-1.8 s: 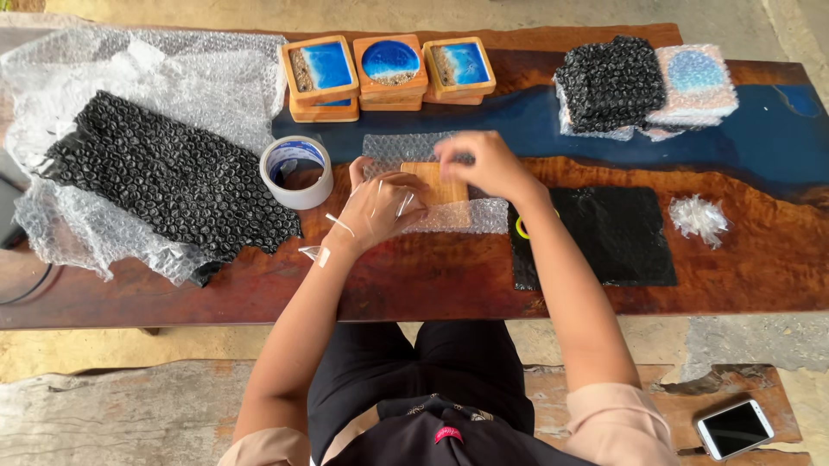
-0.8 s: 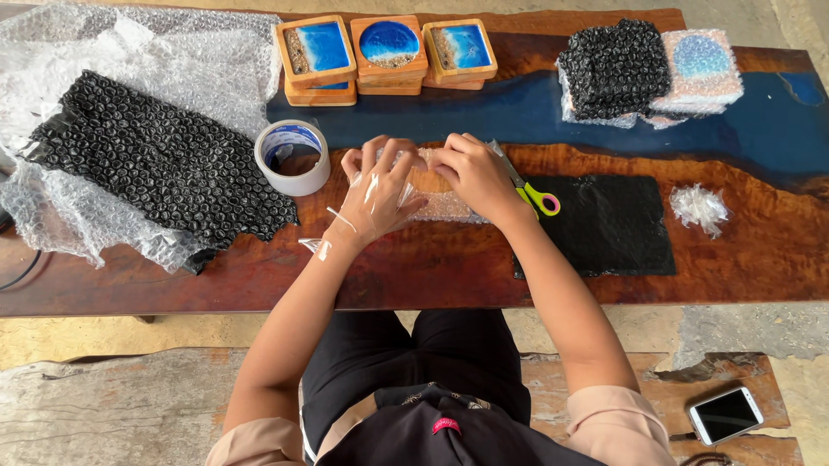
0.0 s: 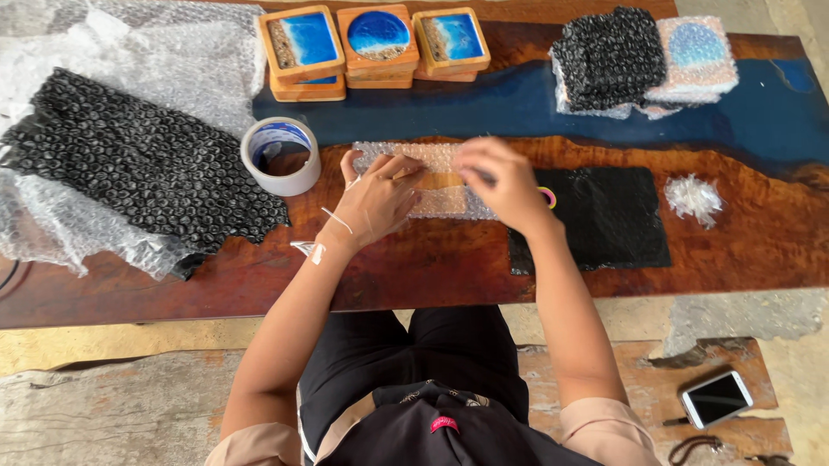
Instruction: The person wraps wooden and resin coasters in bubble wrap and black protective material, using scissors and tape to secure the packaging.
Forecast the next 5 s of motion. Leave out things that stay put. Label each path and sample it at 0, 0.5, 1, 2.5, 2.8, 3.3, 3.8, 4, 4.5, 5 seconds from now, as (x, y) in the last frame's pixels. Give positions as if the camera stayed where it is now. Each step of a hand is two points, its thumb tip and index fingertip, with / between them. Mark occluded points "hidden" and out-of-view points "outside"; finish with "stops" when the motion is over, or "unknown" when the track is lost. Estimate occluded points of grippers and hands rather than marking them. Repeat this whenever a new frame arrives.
left hand: (416, 200)/(426, 179) (415, 198)/(423, 179) (427, 202)/(431, 165) (426, 204)/(426, 179) (427, 204)/(430, 173) (429, 199)/(457, 166) (438, 178)/(456, 164) stops
right hand: (465, 167)/(455, 157) (444, 180)/(435, 170) (434, 200)/(437, 167) (467, 163)/(472, 154) (468, 167)/(477, 138) (477, 171)/(469, 163) (474, 167)/(493, 128) (475, 159)/(492, 129) (474, 153)/(484, 134) (468, 167)/(465, 164)

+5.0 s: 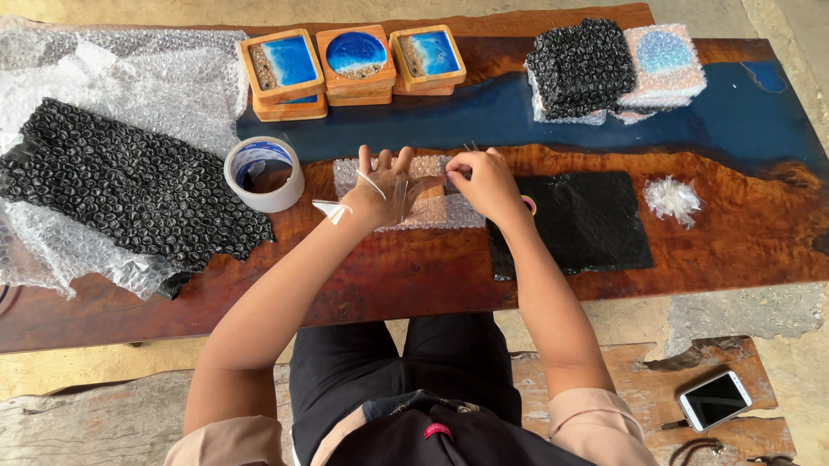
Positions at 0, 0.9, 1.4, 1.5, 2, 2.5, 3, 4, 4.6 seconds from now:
right hand: (451, 177)/(448, 174) (443, 203)/(452, 181) (447, 202)/(453, 180) (449, 201)/(455, 179) (465, 200)/(485, 191) (456, 200)/(478, 171) (451, 194)/(466, 164) (441, 197)/(454, 182) (451, 198)/(456, 182)

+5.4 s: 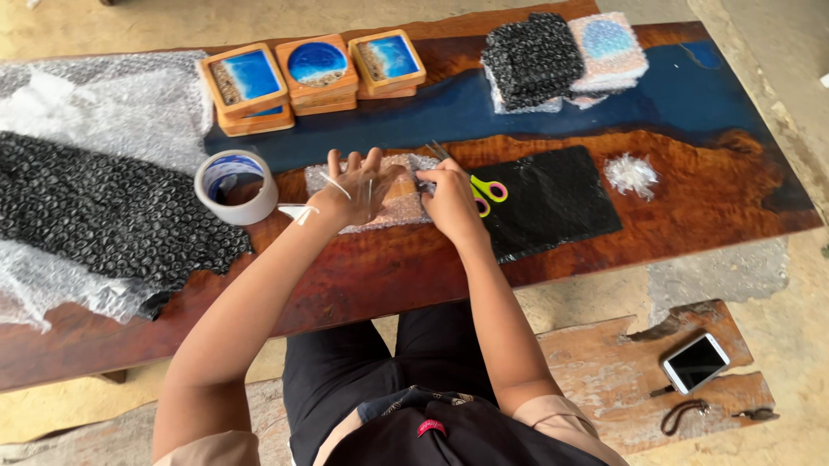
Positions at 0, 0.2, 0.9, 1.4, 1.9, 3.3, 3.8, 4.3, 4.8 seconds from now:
left hand: (385, 208)/(391, 176) (388, 206)/(401, 177) (391, 186)/(410, 175) (388, 199)/(407, 175) (384, 203)/(410, 163) (396, 187)/(413, 178) (380, 186)/(410, 181) (381, 211)/(386, 162) (383, 213)/(384, 168)
right hand: (426, 195)/(417, 175) (427, 197)/(416, 176) (430, 187)/(421, 165) (432, 178)/(424, 173) (421, 177)/(427, 161) (427, 171)/(436, 147) (414, 170)/(429, 134) (417, 148)/(422, 127) (398, 158)/(408, 142)

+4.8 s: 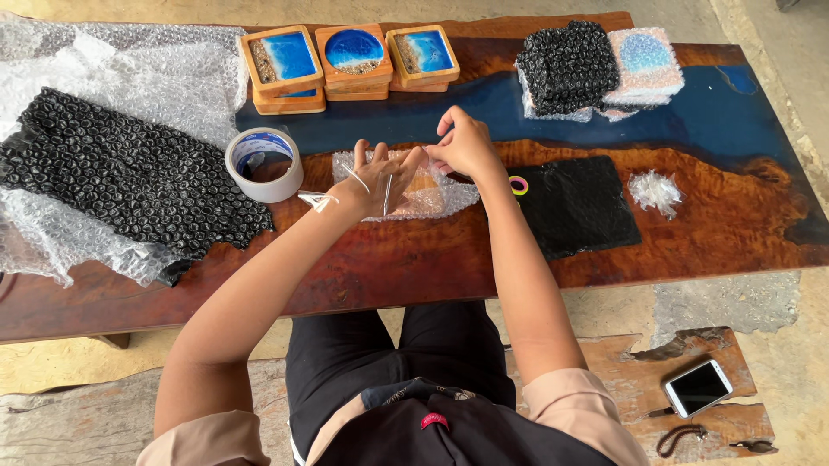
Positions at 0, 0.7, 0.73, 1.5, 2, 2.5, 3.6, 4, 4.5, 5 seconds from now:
left hand: (407, 205)/(412, 161) (406, 203)/(423, 165) (406, 204)/(425, 164) (406, 205)/(425, 169) (405, 203)/(435, 153) (409, 206)/(427, 164) (407, 203)/(434, 168) (404, 205)/(429, 170) (404, 204)/(429, 170) (408, 197)/(438, 171)
right hand: (428, 151)/(440, 136) (435, 153)/(452, 124) (435, 153)/(451, 125) (445, 180)/(456, 162) (442, 204)/(455, 178) (448, 204)/(456, 181) (457, 220)/(456, 209) (446, 225)/(448, 209) (455, 203)/(471, 184) (451, 203)/(456, 185)

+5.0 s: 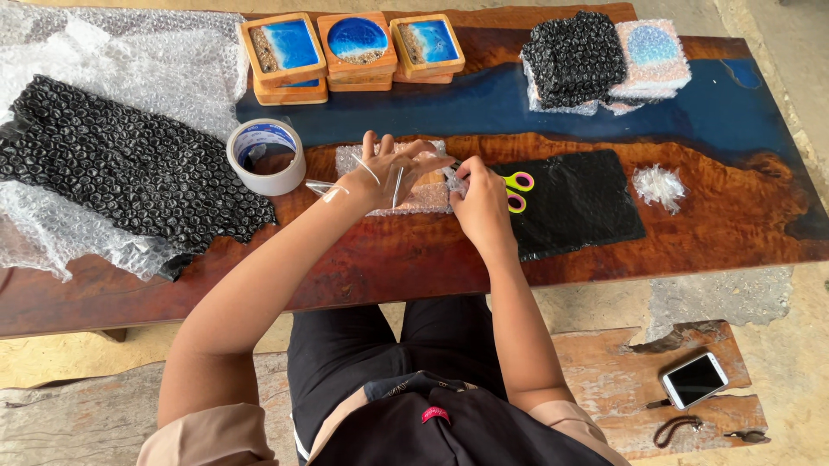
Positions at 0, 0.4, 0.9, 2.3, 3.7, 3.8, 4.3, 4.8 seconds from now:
left hand: (413, 190)/(443, 164) (406, 188)/(437, 166) (404, 196)/(431, 172) (406, 193)/(436, 176) stops
right hand: (456, 196)/(461, 179) (456, 195)/(459, 184) (447, 200)/(455, 179) (472, 191)/(479, 179) (460, 201)/(455, 198) (456, 201)/(455, 195) (458, 200)/(471, 176) (459, 195)/(469, 178)

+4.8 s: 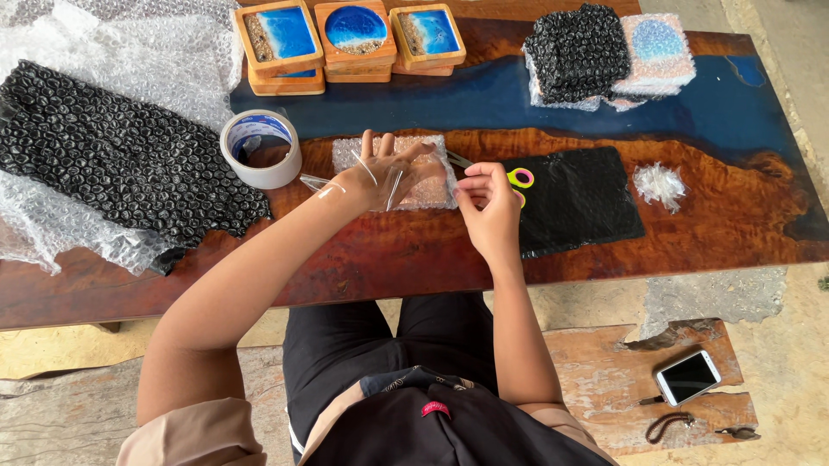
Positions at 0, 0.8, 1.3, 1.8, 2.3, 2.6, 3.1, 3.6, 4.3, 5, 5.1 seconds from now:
small clear bubble wrap sheet: (396, 173) (391, 173) (389, 172) (391, 172) (393, 173) (397, 190) (415, 199) (413, 198) (413, 199) (417, 194) (421, 192)
left hand: (404, 194)/(436, 177) (426, 172)/(434, 177) (403, 195)/(425, 177) (404, 192)/(425, 172) (418, 195)/(428, 173) (435, 182)/(423, 179) (385, 176)/(410, 150) (382, 171)/(402, 163) (365, 192)/(397, 168) (384, 223)/(421, 169) (395, 221)/(428, 163)
right hand: (458, 193)/(469, 176) (446, 203)/(439, 176) (436, 203)/(433, 180) (408, 212)/(421, 193) (426, 198)/(432, 199) (447, 177)/(454, 181) (439, 189)/(437, 163) (442, 182)/(435, 172) (425, 187)/(424, 171) (421, 180)/(421, 157) (424, 174)/(421, 155)

